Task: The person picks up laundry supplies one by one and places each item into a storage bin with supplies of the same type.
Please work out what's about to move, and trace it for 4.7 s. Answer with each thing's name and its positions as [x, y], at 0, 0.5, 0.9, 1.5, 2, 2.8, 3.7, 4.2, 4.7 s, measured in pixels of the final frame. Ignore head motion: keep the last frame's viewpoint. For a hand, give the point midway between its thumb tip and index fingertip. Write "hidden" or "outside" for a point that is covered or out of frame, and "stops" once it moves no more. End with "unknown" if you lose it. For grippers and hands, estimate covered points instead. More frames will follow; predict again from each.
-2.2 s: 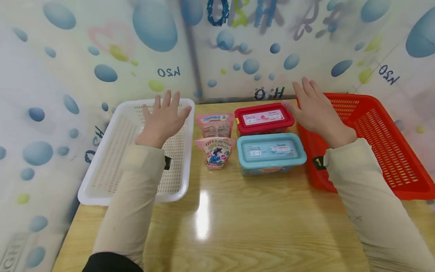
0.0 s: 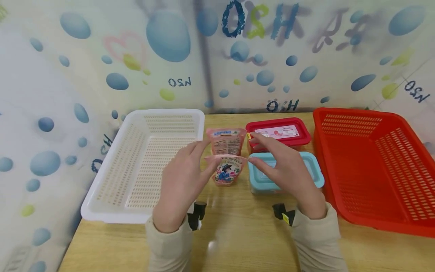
left hand: [212, 149] [211, 154] [212, 157] [207, 162] [208, 168] [208, 166] stops
right hand: [248, 149] [245, 149] [241, 151] [239, 160] [239, 163] [239, 165] [239, 161] stops

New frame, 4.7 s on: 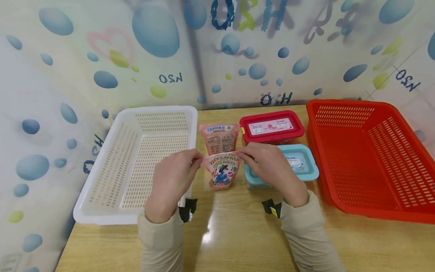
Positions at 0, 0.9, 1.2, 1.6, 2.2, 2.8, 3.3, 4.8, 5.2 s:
pink detergent pouch with cartoon figure: [222, 169] [221, 166] [220, 165] [220, 165] [218, 163] [214, 158] [208, 154] [191, 146] [181, 146]
left hand: [199, 161] [198, 156] [197, 154] [197, 154] [194, 149] [190, 142] [182, 138] [159, 131] [151, 130]
right hand: [232, 157] [233, 154] [233, 153] [233, 153] [232, 151] [229, 144] [223, 141] [203, 130] [197, 133]

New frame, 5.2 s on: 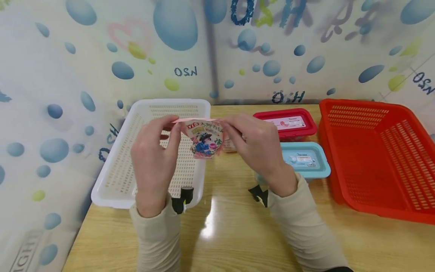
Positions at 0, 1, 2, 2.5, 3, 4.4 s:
pink detergent pouch with cartoon figure: [203, 138] [191, 144] [176, 147] [170, 151] [168, 151] [162, 157]
left hand: [174, 121] [160, 125] [143, 128] [136, 135] [136, 136] [132, 146]
right hand: [217, 126] [200, 132] [179, 138] [174, 140] [172, 142] [165, 150]

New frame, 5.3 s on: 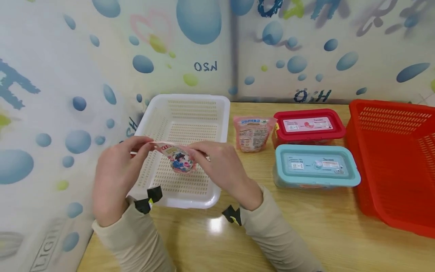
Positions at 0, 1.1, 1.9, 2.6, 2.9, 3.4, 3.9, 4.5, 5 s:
pink detergent pouch with cartoon figure: [178, 158] [176, 162] [176, 165] [174, 167] [174, 166] [176, 159] [181, 152] [182, 147] [185, 143]
left hand: [147, 142] [142, 147] [149, 147] [145, 153] [145, 153] [152, 144] [156, 140] [160, 135] [163, 133]
right hand: [183, 151] [178, 156] [177, 157] [176, 161] [177, 160] [181, 157] [186, 151] [189, 144] [192, 142]

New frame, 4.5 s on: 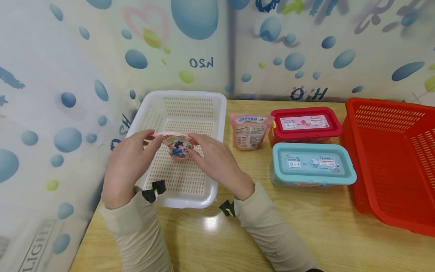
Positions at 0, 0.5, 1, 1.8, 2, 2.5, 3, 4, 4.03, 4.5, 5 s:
pink detergent pouch with cartoon figure: [177, 146] [181, 141] [181, 139] [181, 138] [180, 138] [180, 137] [180, 138] [185, 137] stops
left hand: [155, 133] [158, 131] [159, 130] [158, 127] [159, 127] [157, 127] [158, 127] [172, 123] [173, 123] [191, 124] [218, 122]
right hand: [185, 143] [188, 140] [188, 139] [188, 139] [187, 139] [187, 139] [186, 138] [195, 129] [197, 129] [226, 117] [250, 115]

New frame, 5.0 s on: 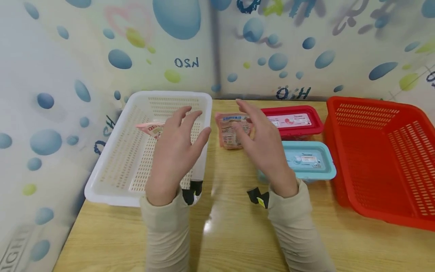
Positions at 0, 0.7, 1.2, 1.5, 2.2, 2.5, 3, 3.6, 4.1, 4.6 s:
pink detergent pouch with blue lettering and text label: [232, 131] [232, 131] [232, 131] [232, 131] [232, 131] [232, 131] [232, 131] [238, 131] [238, 133] [237, 139]
left hand: [200, 121] [220, 121] [225, 123] [226, 123] [223, 124] [224, 124] [226, 125] [236, 132] [236, 131] [227, 128]
right hand: [231, 113] [254, 109] [256, 109] [255, 111] [246, 121] unknown

